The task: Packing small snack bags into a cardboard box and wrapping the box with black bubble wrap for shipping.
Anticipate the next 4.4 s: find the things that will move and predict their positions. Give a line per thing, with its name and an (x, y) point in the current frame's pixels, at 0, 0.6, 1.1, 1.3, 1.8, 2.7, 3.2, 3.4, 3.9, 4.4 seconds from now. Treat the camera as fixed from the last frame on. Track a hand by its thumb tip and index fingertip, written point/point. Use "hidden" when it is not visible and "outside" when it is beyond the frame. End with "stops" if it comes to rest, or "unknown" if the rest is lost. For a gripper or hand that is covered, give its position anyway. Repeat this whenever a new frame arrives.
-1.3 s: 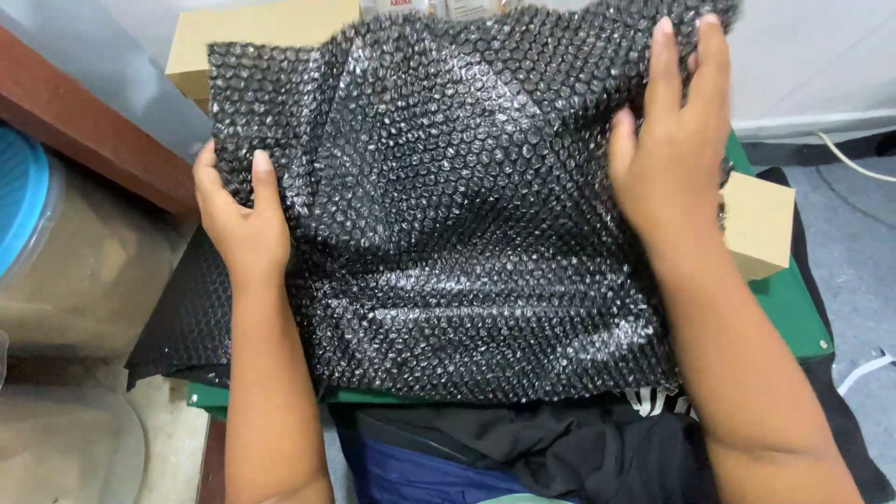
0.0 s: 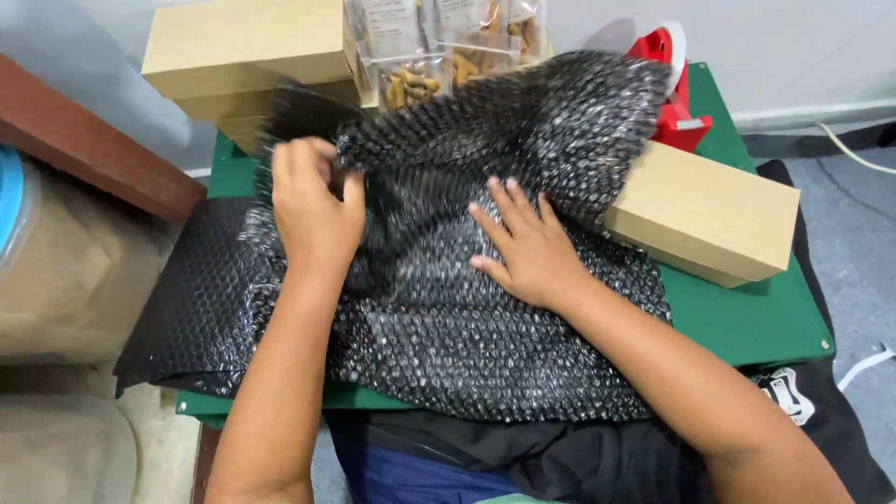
black bubble wrap sheet: (469, 245) (459, 227) (462, 225) (462, 226) (467, 224) (488, 231) (492, 236) (491, 229) stops
tan cardboard box: (703, 213) (703, 213) (702, 200) (704, 197) (630, 142) (582, 129) (543, 206) (534, 210) (520, 221) (517, 224)
left hand: (350, 174)/(330, 160) (463, 279)/(445, 220) (538, 302)/(532, 238) (536, 300)/(530, 239) (565, 286)/(548, 230) (419, 297)/(389, 239) (415, 297)/(375, 235) (418, 296)/(376, 238) (420, 296)/(378, 237) (376, 338)/(352, 301)
right hand: (470, 259)/(472, 210) (554, 202)/(548, 190) (628, 244)/(634, 141) (634, 235)/(645, 141) (582, 213)/(598, 86) (553, 212)/(584, 85) (530, 268)/(470, 185) (524, 267)/(462, 194) (507, 281)/(450, 204) (531, 295)/(545, 275)

